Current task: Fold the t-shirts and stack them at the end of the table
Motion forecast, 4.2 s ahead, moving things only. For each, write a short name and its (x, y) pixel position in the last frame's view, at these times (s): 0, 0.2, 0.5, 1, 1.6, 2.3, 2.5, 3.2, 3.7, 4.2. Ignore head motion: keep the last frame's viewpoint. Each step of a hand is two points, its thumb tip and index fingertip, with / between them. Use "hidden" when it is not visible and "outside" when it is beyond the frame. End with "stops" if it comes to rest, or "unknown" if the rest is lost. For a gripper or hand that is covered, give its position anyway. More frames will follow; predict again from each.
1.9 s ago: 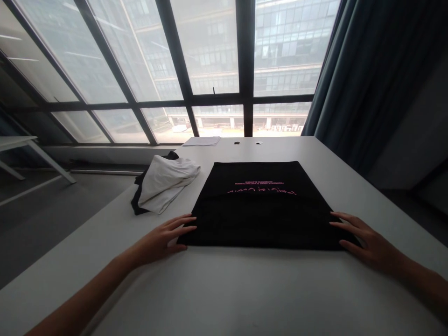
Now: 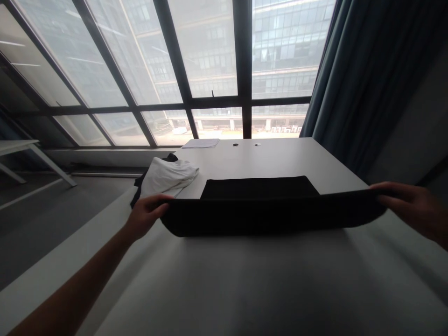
black t-shirt with pink lettering: (266, 210) (264, 199) (261, 201) (261, 200) (259, 198) (256, 199) (255, 199) (256, 199) (260, 200) (265, 200)
left hand: (170, 206)/(173, 201) (190, 178)/(193, 177) (210, 181)/(208, 185) (211, 178)/(209, 181) (259, 194)/(261, 186) (259, 194)/(259, 186) (259, 194)/(259, 186) (259, 195)/(259, 186) (254, 189)/(253, 181) (225, 182)/(224, 177)
right hand: (373, 198)/(367, 191) (339, 171)/(334, 169) (307, 178)/(307, 178) (305, 175)/(305, 175) (257, 191)/(255, 184) (290, 178)/(293, 172) (308, 172)/(306, 169) (306, 175)/(307, 175) (282, 175)/(283, 169) (270, 186)/(270, 179)

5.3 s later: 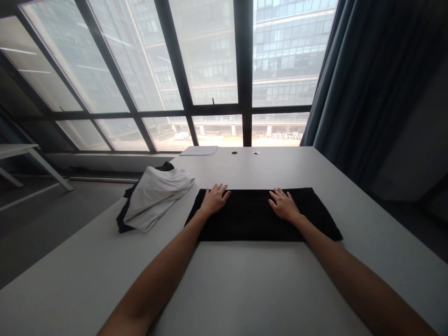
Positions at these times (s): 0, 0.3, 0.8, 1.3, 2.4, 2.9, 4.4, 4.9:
left hand: (231, 193)/(228, 187) (230, 193)/(228, 186) (260, 202)/(260, 192) stops
right hand: (269, 200)/(269, 192) (270, 198)/(270, 190) (262, 203)/(260, 194) (264, 201)/(263, 192) (264, 202)/(263, 192) (269, 196)/(270, 187) (311, 193)/(315, 196) (311, 199)/(319, 202)

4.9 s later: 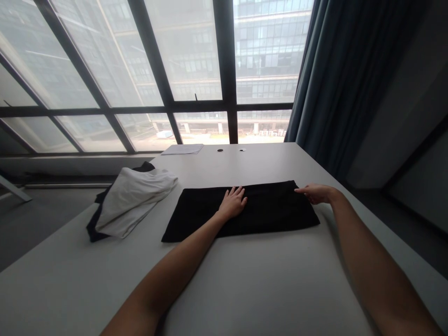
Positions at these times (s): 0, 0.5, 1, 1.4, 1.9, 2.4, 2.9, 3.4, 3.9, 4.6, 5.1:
black t-shirt with pink lettering: (242, 210) (240, 210) (226, 211) (226, 212) (224, 207) (205, 209) (206, 211) (204, 212) (208, 211) (213, 214) (213, 213)
right hand: (293, 192)/(300, 195) (286, 185)/(283, 183) (269, 177)/(263, 180) (255, 190)/(252, 184) (264, 184)/(257, 178) (235, 229)/(222, 207) (239, 228)/(221, 222) (237, 232)/(218, 227) (238, 233)/(215, 227) (224, 195)/(224, 184) (220, 199)/(222, 186)

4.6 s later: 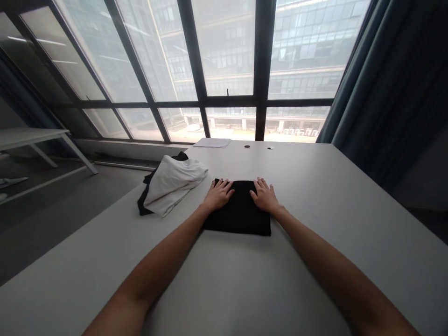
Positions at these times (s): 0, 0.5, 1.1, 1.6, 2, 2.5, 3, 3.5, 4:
left hand: (234, 190)/(234, 181) (234, 191)/(234, 181) (234, 191)/(234, 181) (247, 197)/(247, 185) (248, 197)/(248, 186) (224, 179)/(222, 172) (216, 179)/(213, 176) (220, 198)/(212, 196) (220, 190)/(216, 180)
right hand: (251, 190)/(252, 179) (248, 194)/(250, 181) (251, 192)/(256, 181) (251, 193)/(254, 182) (252, 193)/(254, 184) (254, 191)/(256, 182) (257, 190)/(259, 182) (263, 199)/(265, 199) (262, 202)/(264, 193)

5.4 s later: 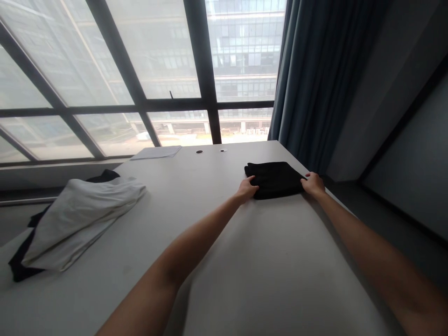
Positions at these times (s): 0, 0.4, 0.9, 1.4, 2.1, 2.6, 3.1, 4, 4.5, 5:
black t-shirt with pink lettering: (274, 179) (276, 180) (276, 178) (275, 178) (283, 175) (285, 179) stops
left hand: (256, 185)/(253, 175) (254, 172)/(255, 164) (252, 178)/(250, 169) (262, 198)/(265, 189) (278, 195)/(278, 185) (234, 200)/(235, 191) (185, 230)/(187, 216) unknown
right hand: (300, 180)/(305, 177) (281, 185)/(282, 178) (267, 191)/(267, 182) unknown

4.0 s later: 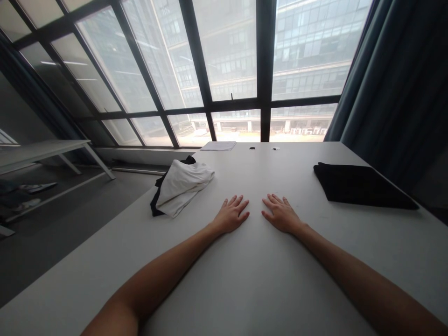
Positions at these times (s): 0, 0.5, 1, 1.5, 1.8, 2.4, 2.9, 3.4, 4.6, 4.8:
white t-shirt: (181, 185) (181, 185) (181, 185) (181, 185) (184, 184) (184, 184) (206, 190) (206, 190) (222, 195) (222, 195)

